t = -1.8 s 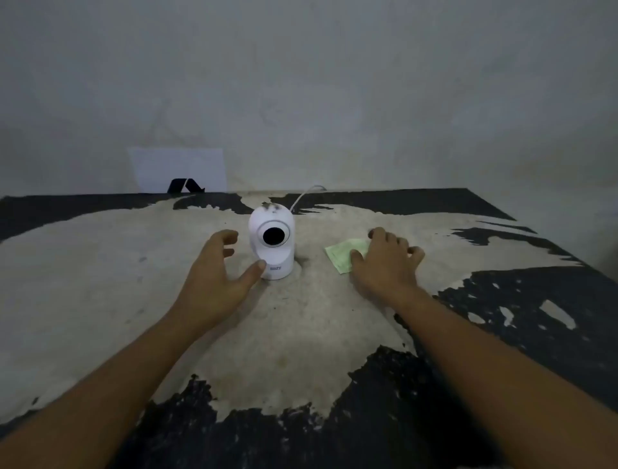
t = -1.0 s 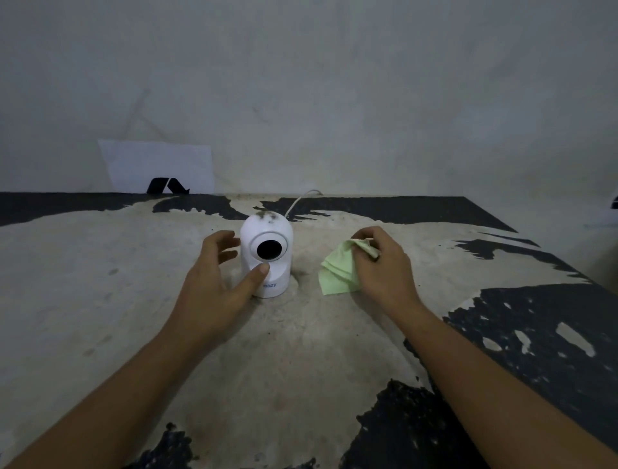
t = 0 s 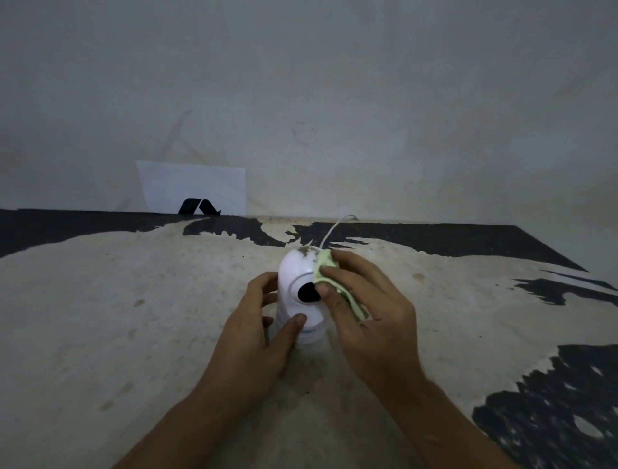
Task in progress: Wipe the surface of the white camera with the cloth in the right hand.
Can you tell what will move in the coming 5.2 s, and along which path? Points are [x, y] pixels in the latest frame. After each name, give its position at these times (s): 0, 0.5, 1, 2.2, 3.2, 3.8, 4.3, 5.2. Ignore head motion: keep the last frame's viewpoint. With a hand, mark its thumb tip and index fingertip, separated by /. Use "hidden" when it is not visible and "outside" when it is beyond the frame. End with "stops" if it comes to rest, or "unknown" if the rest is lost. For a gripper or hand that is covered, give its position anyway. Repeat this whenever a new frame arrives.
light green cloth: [333, 278] [333, 266] [347, 271] [329, 254] [349, 293] [346, 280] [332, 252] [343, 263]
right hand: [326, 290]/[332, 264] [349, 279]/[344, 257] [346, 280]/[338, 257] [345, 278]/[341, 251] [344, 289]/[336, 279] [352, 286]/[345, 265] [356, 261]/[336, 246] [358, 271]/[342, 249]

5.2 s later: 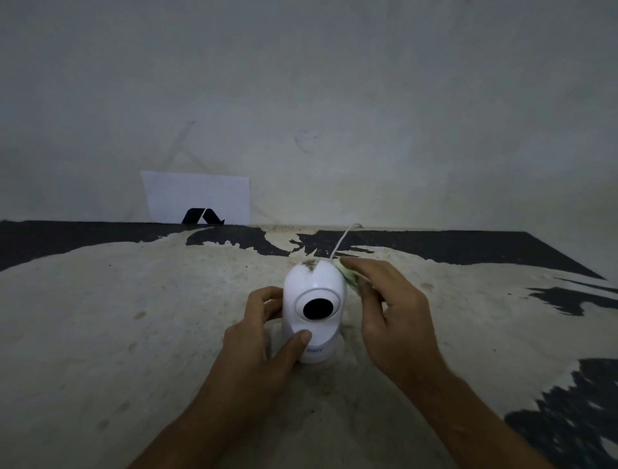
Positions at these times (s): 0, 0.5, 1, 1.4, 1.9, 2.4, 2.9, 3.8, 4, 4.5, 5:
light green cloth: [349, 274] [345, 290] [365, 321] [361, 328] [350, 351] [360, 303] [360, 285] [345, 280] [305, 307] [320, 288] [345, 304]
left hand: [317, 332]/[290, 285] [314, 331]/[291, 285] [314, 333]/[293, 286] [314, 335]/[291, 287] [313, 336]/[292, 288] [315, 335]/[293, 287] [318, 335]/[294, 287] [315, 335]/[293, 289] [308, 334]/[294, 294] [316, 337]/[294, 288] [293, 319]/[277, 285]
right hand: [364, 282]/[347, 258] [347, 290]/[340, 268] [342, 318]/[343, 311] [339, 327]/[343, 321] [344, 326]/[350, 322] [354, 280]/[347, 266] [348, 279]/[345, 268] [332, 295]/[327, 270] [296, 325]/[283, 297] [338, 299]/[331, 281] [332, 300]/[337, 290]

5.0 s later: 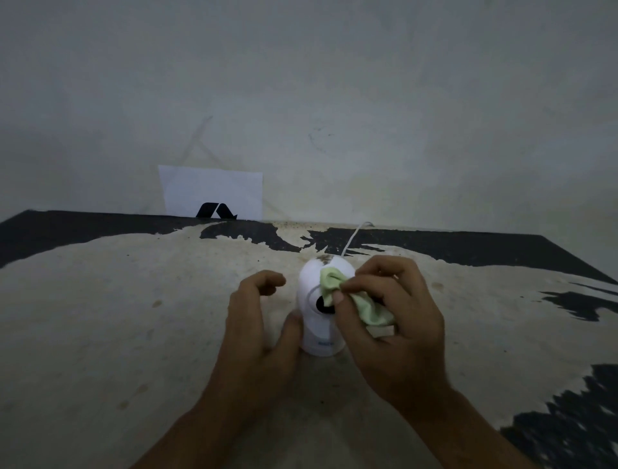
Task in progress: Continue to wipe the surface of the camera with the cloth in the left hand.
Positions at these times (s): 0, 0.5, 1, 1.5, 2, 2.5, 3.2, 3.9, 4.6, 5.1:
light green cloth: [357, 299] [295, 287] [296, 253] [327, 256] [327, 254] [333, 262] [324, 258] [315, 254] [303, 268] [291, 287]
left hand: [305, 312]/[290, 279] [280, 287]/[282, 269] [301, 259]/[301, 240] [316, 266]/[316, 240] [313, 254]/[324, 241] [321, 263]/[332, 244] [315, 257]/[333, 241] [305, 249]/[319, 243] [305, 261]/[317, 249] [303, 291]/[298, 279]
right hand: [345, 294]/[350, 285] [332, 306]/[330, 284] [351, 290]/[352, 260] [344, 293]/[349, 262] [342, 292]/[348, 261] [342, 293]/[347, 261] [328, 298]/[374, 250] [333, 303]/[370, 254] [331, 297]/[365, 261] [335, 300]/[365, 264]

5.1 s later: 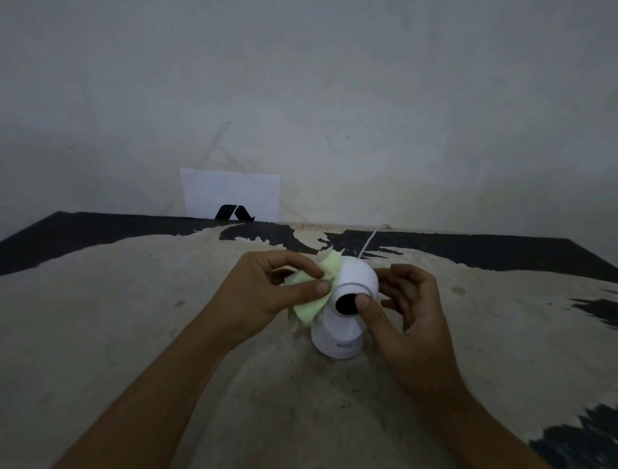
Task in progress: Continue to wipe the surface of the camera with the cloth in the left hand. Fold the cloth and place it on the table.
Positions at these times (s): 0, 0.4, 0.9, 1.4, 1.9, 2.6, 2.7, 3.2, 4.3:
light green cloth: [314, 290] [321, 272] [361, 268] [372, 285] [375, 310] [469, 375] [510, 408] outside [578, 411]
left hand: [326, 294]/[320, 282] [334, 260]/[326, 254] [337, 252]/[341, 228] [334, 298]/[331, 259] [330, 298]/[330, 260] [450, 384]/[429, 336] [518, 420]/[466, 346] [589, 409]/[568, 374] [502, 369]/[565, 392]
right hand: [358, 305]/[388, 268] [354, 301]/[383, 266] [383, 287]/[378, 262] [381, 296]/[377, 263] [380, 293]/[363, 273] [476, 320]/[463, 318] [492, 334]/[478, 338] [616, 382]/[606, 376] [596, 363]/[592, 355]

